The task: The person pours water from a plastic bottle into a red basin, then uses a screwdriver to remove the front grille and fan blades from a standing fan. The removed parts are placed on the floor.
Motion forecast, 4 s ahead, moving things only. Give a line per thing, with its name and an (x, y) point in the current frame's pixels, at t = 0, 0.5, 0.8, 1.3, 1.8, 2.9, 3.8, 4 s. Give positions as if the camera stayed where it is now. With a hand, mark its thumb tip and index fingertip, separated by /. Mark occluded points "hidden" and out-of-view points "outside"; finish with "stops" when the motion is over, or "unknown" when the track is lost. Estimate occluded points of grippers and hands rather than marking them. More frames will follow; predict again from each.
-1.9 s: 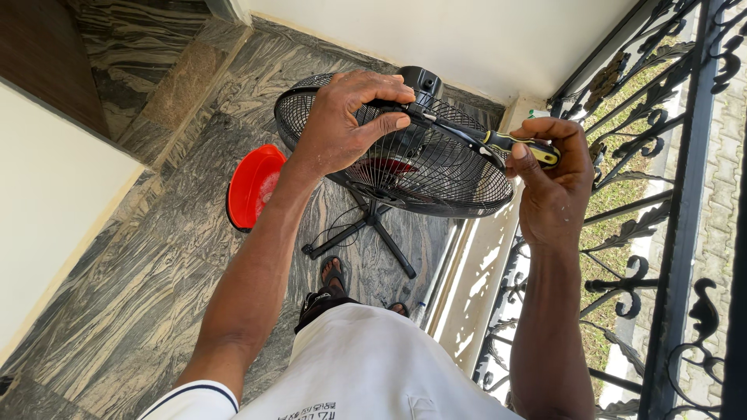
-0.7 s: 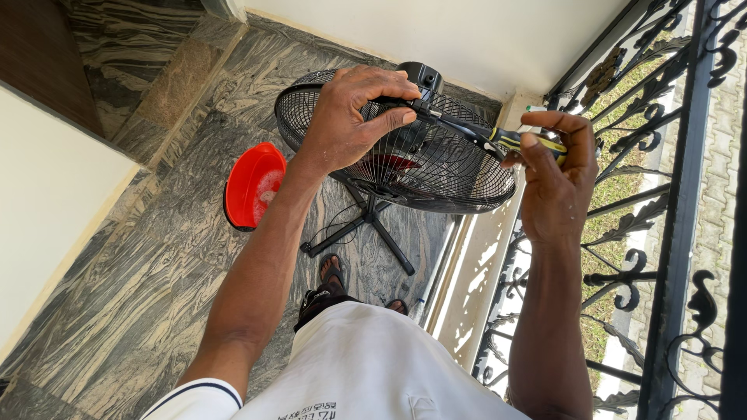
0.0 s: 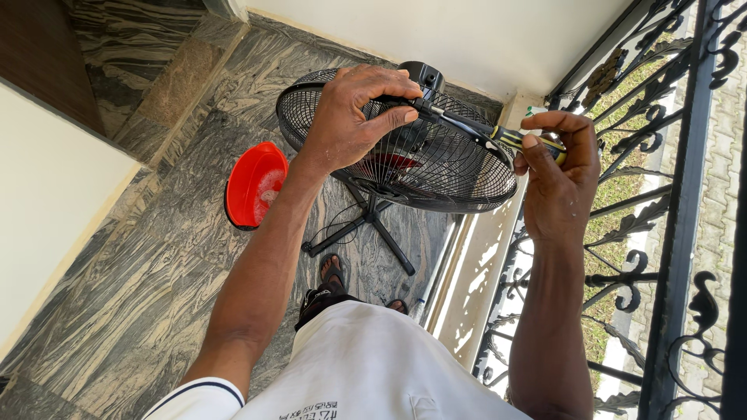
yellow and black screwdriver: (507, 136) (506, 137) (506, 140) (505, 141) (503, 147) (500, 147) (493, 178) (485, 182)
left hand: (414, 120)/(415, 99) (415, 119)/(416, 99) (415, 120)/(415, 101) (415, 120)/(416, 101) (417, 119)/(417, 98) (409, 135)/(425, 112) (363, 151)/(417, 150) (351, 152)/(407, 153)
right hand: (528, 134)/(543, 123) (529, 137)/(549, 123) (527, 134)/(543, 125) (525, 142)/(543, 129) (529, 138)/(535, 136) (521, 154)/(535, 139) (521, 180)/(529, 174) (513, 184)/(522, 181)

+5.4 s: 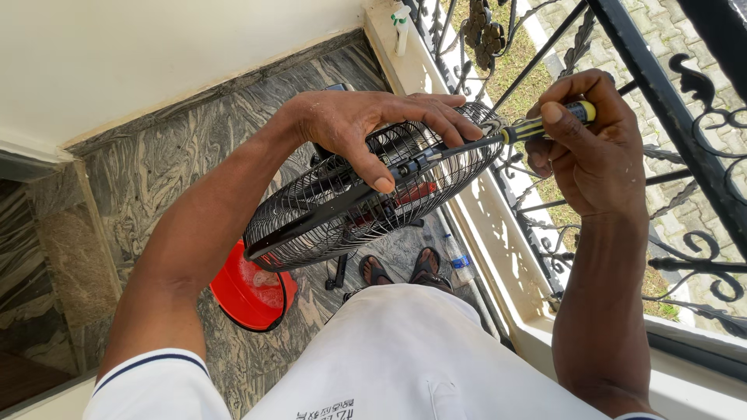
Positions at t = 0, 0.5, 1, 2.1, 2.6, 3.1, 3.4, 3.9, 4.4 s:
yellow and black screwdriver: (521, 131) (525, 136) (522, 144) (522, 149) (524, 149) (521, 151) (527, 140) (537, 136) (535, 140)
right hand: (552, 103)/(555, 108) (556, 124)/(565, 102) (560, 119)/(558, 112) (551, 125)/(556, 121) (553, 125)/(565, 114) (558, 134)/(563, 120) (562, 122)/(566, 106) (563, 112)/(566, 102) (560, 134)/(562, 109)

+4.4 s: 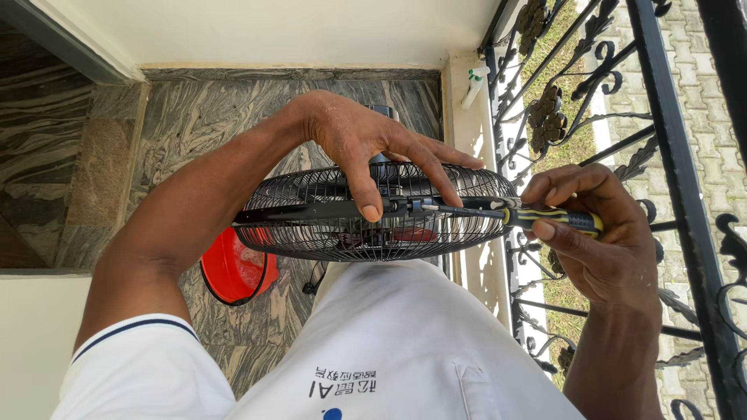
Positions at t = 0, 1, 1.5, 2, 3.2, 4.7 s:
yellow and black screwdriver: (522, 217) (529, 210) (523, 197) (529, 201) stops
black grille retaining ring: (379, 208) (379, 208) (403, 218) (406, 224) (405, 219) (411, 216)
left hand: (367, 226)/(452, 202) (380, 231)/(421, 189) (412, 237)/(404, 203) (424, 237)/(416, 208) (431, 239)/(421, 208) (437, 232)/(424, 202)
right hand: (546, 220)/(556, 197) (564, 198)/(570, 188) (562, 190)/(570, 175) (560, 184)/(575, 181) (559, 201)/(561, 185) (572, 184)/(564, 181)

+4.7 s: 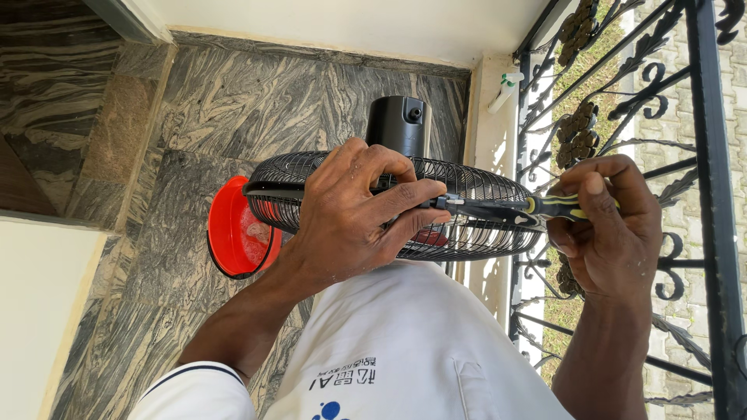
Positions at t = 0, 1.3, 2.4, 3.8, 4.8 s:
right hand: (593, 188)/(585, 184) (570, 209)/(592, 186) (568, 219)/(589, 191) (554, 214)/(564, 195) (558, 198)/(577, 191)

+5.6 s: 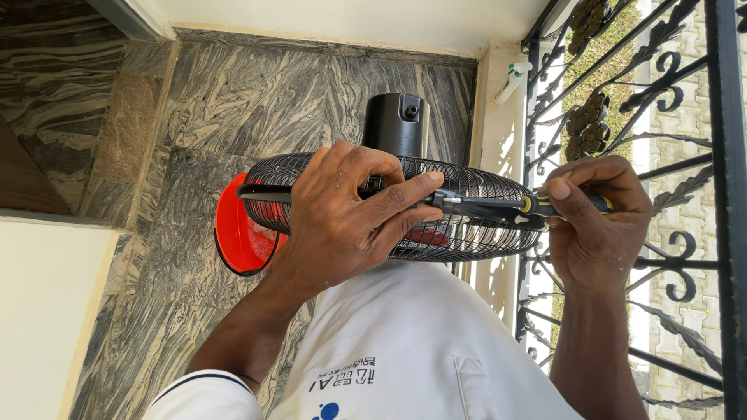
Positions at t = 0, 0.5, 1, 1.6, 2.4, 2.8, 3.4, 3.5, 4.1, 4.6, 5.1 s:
yellow and black screwdriver: (538, 205) (548, 210) (569, 200) hidden hidden hidden hidden hidden hidden hidden (410, 318)
black wire front fan grille: (406, 239) (406, 239) (406, 239) (411, 239) (418, 242) (417, 233) (398, 232) (394, 234) (393, 246) (362, 259) (197, 255)
black grille retaining ring: (418, 201) (424, 205) (423, 202) (425, 198) (430, 209) (430, 201) (418, 198) (414, 200) (393, 206) (330, 222) (222, 224)
left hand: (438, 221)/(434, 179) (444, 223)/(439, 187) (445, 222)/(439, 186) (446, 215)/(442, 183) (450, 230)/(445, 194) (456, 224)/(453, 191) (447, 222)/(442, 192) (449, 226)/(445, 196) (432, 235)/(428, 208) (354, 260)/(348, 233) (263, 249)/(254, 231)
right hand: (558, 184)/(574, 185) (575, 189)/(585, 192) (551, 211)/(547, 206) (442, 219)/(431, 213) (426, 222)/(417, 212) (421, 221)/(413, 212) (430, 222)/(417, 216) (437, 219)/(425, 214) (446, 240)/(434, 233) (437, 244)/(424, 239) (423, 299)/(406, 303)

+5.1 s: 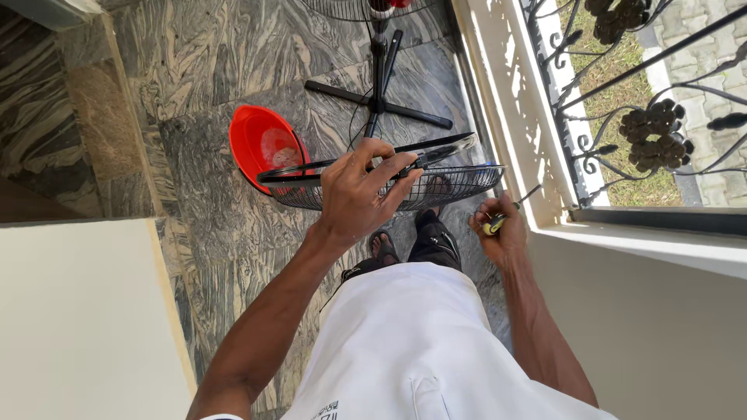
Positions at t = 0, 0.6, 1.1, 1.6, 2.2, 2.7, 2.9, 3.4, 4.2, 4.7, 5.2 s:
yellow and black screwdriver: (500, 218) (458, 310) (458, 337) (457, 345) (442, 335) (407, 296) (403, 298) (424, 315) (410, 293) (439, 302) (443, 258)
black wire front fan grille: (391, 189) (363, 271) (432, 275) (451, 285) (477, 280) (466, 256) (451, 251) (441, 241) stops
black grille retaining ring: (369, 162) (348, 258) (430, 257) (446, 300) (481, 313) (471, 279) (464, 270) (448, 263) (457, 255) stops
left hand: (419, 174)/(410, 157) (401, 298)/(400, 284) (441, 315)/(443, 301) (450, 322)/(454, 309) (455, 298)/(454, 288) (433, 268)/(428, 265) (424, 255)/(420, 255) (393, 236)/(389, 239) (384, 247)/(381, 240) (392, 254)/(391, 249) (359, 218)/(363, 208)
right hand: (507, 196)/(492, 206) (447, 290)/(450, 298) (446, 328)/(459, 315) (447, 335)/(460, 323) (437, 323)/(450, 318) (414, 288)/(418, 288) (411, 287)/(412, 289) (421, 309)/(423, 310) (405, 290)/(405, 290) (429, 302)/(429, 303) (431, 267)/(434, 257)

